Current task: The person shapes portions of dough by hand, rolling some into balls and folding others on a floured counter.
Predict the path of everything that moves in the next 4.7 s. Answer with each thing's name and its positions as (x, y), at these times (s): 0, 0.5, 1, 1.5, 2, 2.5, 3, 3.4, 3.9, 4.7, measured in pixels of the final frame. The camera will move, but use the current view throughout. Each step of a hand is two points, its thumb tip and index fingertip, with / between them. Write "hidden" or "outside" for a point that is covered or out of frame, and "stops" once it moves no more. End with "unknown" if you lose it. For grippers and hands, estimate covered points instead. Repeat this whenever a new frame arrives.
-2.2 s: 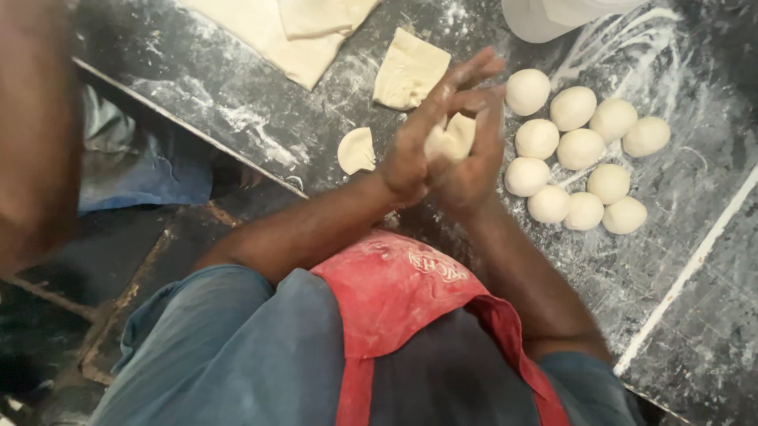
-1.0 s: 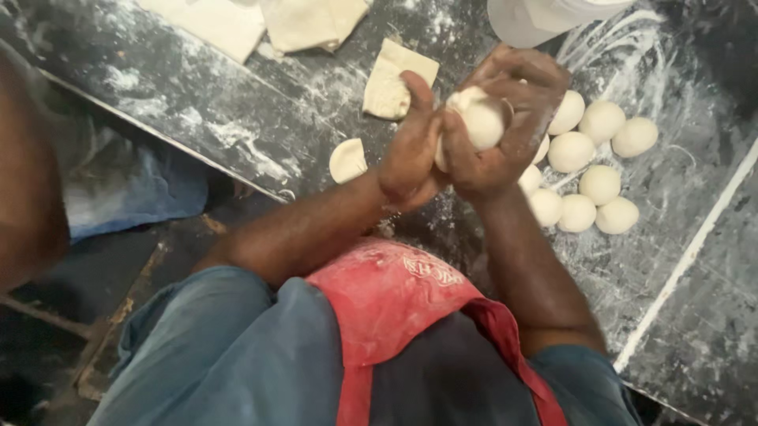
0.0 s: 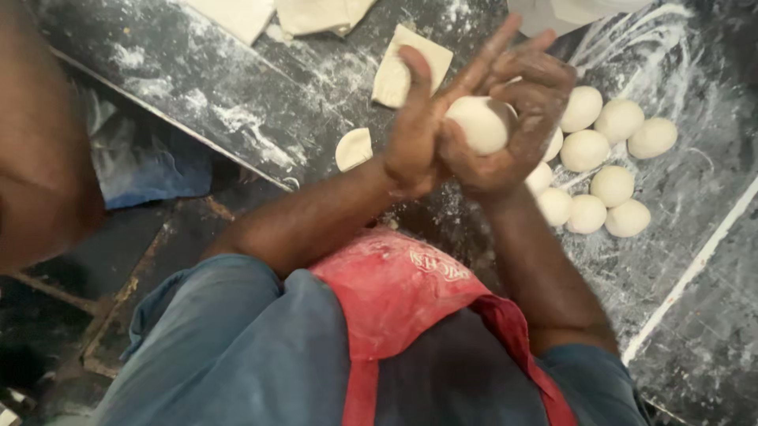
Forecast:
smooth dough ball: (478, 124) (407, 154) (270, 66) (374, 85) (385, 97) (443, 83) (453, 183) (462, 148) (459, 163) (453, 186)
left hand: (387, 50)/(512, 23) (349, 44)/(444, 16) (219, 48)/(251, 35) (343, 69)/(370, 60) (369, 76)/(386, 60) (416, 63)/(440, 60) (421, 93)/(503, 63) (364, 48)/(495, 19) (395, 55)/(517, 26) (416, 74)/(523, 77)
right hand: (425, 118)/(479, 83) (365, 162)/(393, 127) (356, 185)/(380, 144) (369, 154)/(379, 129) (440, 176)/(439, 170) (429, 83)/(447, 56) (430, 180)/(455, 145) (438, 146)/(472, 118) (397, 203)/(431, 173) (401, 194)/(443, 160)

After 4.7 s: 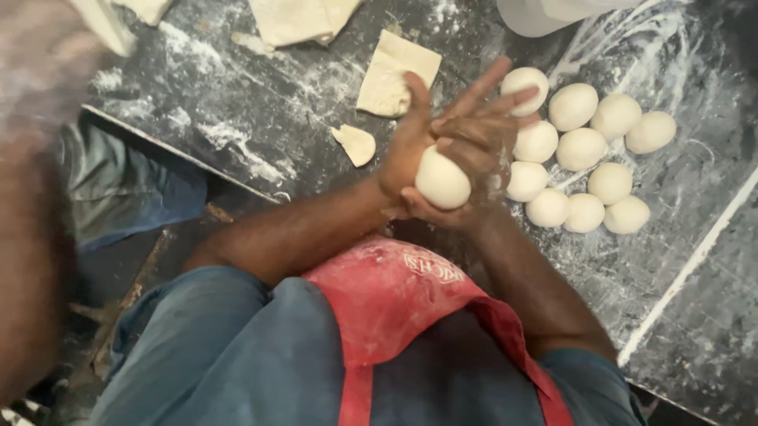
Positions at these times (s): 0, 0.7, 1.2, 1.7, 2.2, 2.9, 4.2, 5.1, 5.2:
smooth dough ball: (442, 179) (470, 82) stops
pale dough portion: (397, 73) (389, 56) (270, 111) (248, 66) (420, 74) (411, 84) (424, 118) (398, 77) (398, 72)
soft dough piece: (296, 20) (296, 20) outside (342, 84) (363, 112) (518, 139) (308, 57) stops
left hand: (396, 67)/(504, 64) (379, 85)/(385, 66) (243, 107)/(243, 84) (208, 69)/(222, 34) (425, 59)/(423, 41) (402, 58)/(407, 60) (412, 76)/(425, 90) (387, 46)/(392, 38) (381, 43)/(378, 37)
right hand: (388, 189)/(428, 153) (474, 76)/(480, 78) (306, 5)/outside (361, 102)/(371, 64) (394, 137)/(405, 112) (604, 118)/(574, 97) (429, 133)/(452, 105) (415, 43)/(396, 62) (412, 34)/(395, 47)

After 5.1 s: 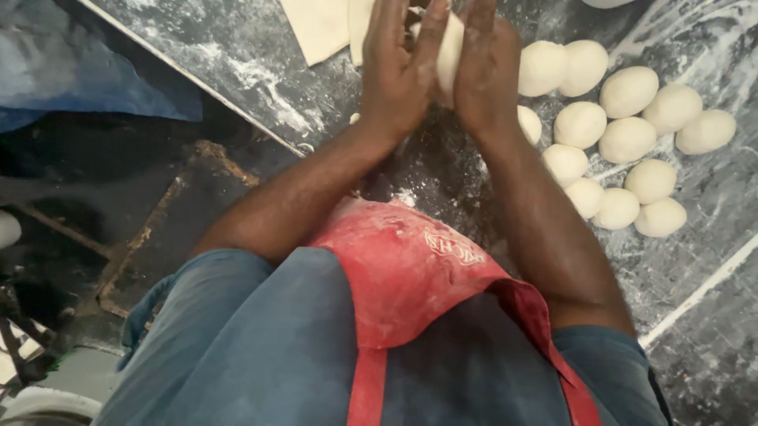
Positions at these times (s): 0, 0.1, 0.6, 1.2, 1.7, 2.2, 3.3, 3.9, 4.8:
pale dough portion: (448, 53) (449, 48) (457, 23) (486, 80) (448, 137) (461, 94) (410, 112) (437, 127) (402, 151)
left hand: (443, 16)/(448, 7) (435, 11)/(431, 3) (482, 18)/(471, 1) (454, 43)/(515, 36) (418, 11)/outside (452, 79)/(487, 80) (387, 73)/(433, 55) (358, 23)/outside (324, 2)/outside
right hand: (474, 15)/(444, 34) (472, 4)/(447, 16) (501, 42)/(467, 3) (454, 89)/(511, 32) (409, 138)/(458, 100) (461, 131)/(484, 119) (412, 111)/(410, 97) (395, 143)/(437, 102) (379, 162)/(435, 111)

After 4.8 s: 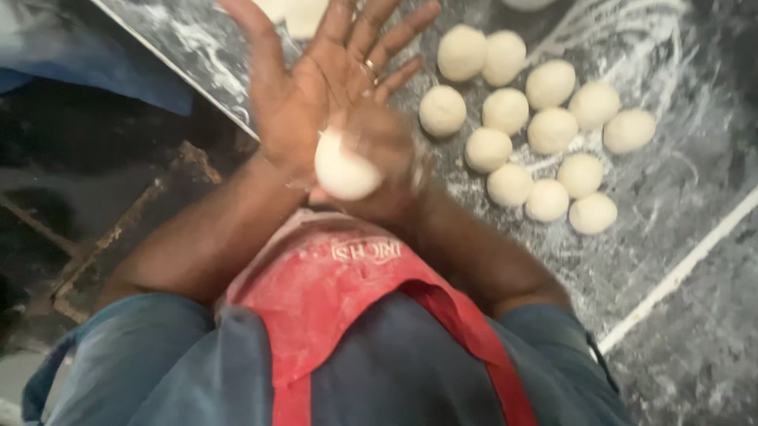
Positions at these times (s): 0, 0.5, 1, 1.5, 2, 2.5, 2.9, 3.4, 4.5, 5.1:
pale dough portion: (347, 164) (372, 167) (580, 67) stops
soft dough piece: (306, 15) (306, 15) (306, 15) outside (219, 112) (273, 79) (280, 69) (229, 93) (302, 60) (296, 67)
left hand: (245, 20)/outside (310, 42)/(427, 29) (331, 79)/(325, 63) (291, 7)/(290, 6) (228, 73)/(233, 92) (286, 47)/(288, 72) (309, 44)/(300, 61) (194, 69)/(229, 81) (363, 49)/(348, 46) (365, 52)/(346, 71)
right hand: (309, 180)/(350, 131) (325, 166)/(368, 124) (599, 68)/(618, 46) (441, 92)/(447, 85) (300, 82)/(299, 70) (320, 96)/(312, 71) (327, 100)/(333, 59) (297, 18)/outside (443, 98)/(423, 80) (385, 107)/(380, 93)

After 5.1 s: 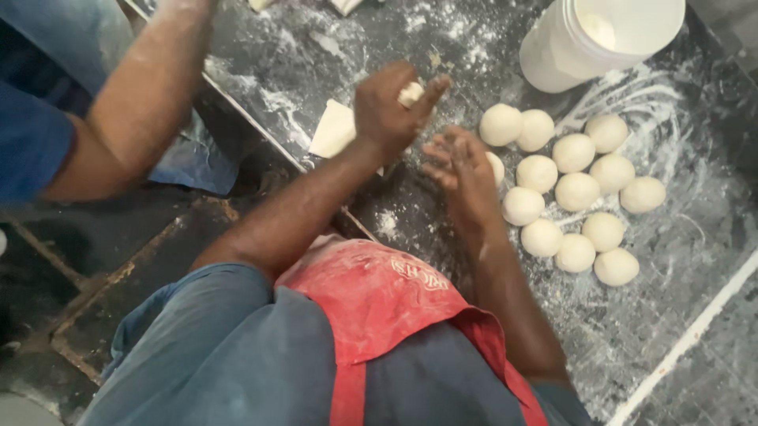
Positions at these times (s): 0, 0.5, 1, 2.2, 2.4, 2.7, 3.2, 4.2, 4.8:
soft dough piece: (410, 95) (465, 144) (438, 151) (432, 156) (460, 135) (420, 115) (361, 219) (412, 173) (415, 159)
left hand: (445, 91)/(421, 106) (476, 116)/(483, 89) (377, 65)/(486, 28) (386, 47)/(494, 21) (418, 71)/(496, 50) (392, 83)/(429, 82) (387, 232)/(388, 228) (373, 111)/(441, 90) (368, 59)/(460, 32)
right hand: (457, 137)/(449, 127) (498, 111)/(477, 107) (406, 155)/(444, 128) (403, 165)/(451, 143) (409, 146)/(473, 109) (410, 147)/(449, 115) (403, 221)/(391, 200) (395, 174)/(413, 148) (375, 175)/(404, 144)

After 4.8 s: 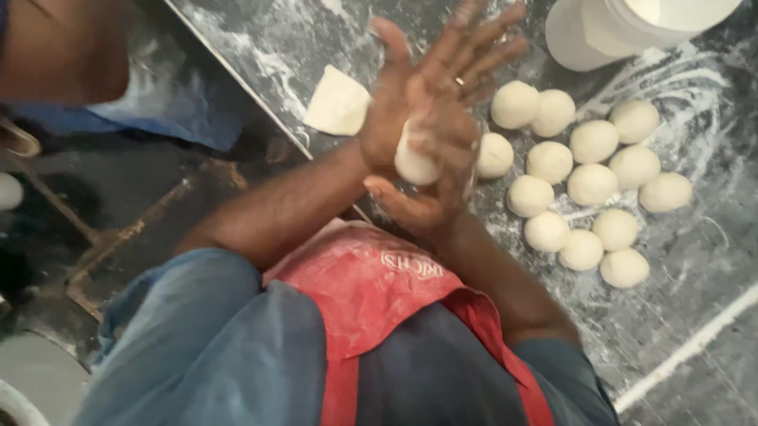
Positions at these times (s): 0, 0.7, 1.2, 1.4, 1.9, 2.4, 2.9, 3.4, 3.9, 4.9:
soft dough piece: (418, 151) (519, 65) (480, 48) stops
folded dough piece: hidden hidden hidden hidden (384, 15) (443, 154) (372, 163) (284, 161) (361, 72) (327, 102)
left hand: (367, 41)/(473, 9) (394, 68)/(410, 74) unknown
right hand: (374, 169)/(404, 138) (465, 103)/(531, 44) (467, 134)/(475, 126) (475, 147)/(482, 139) (461, 162)/(462, 156) (411, 168)/(440, 125) (371, 186)/(381, 164) (339, 142)/(348, 97) (372, 174)/(376, 162) (372, 113)/(369, 95)

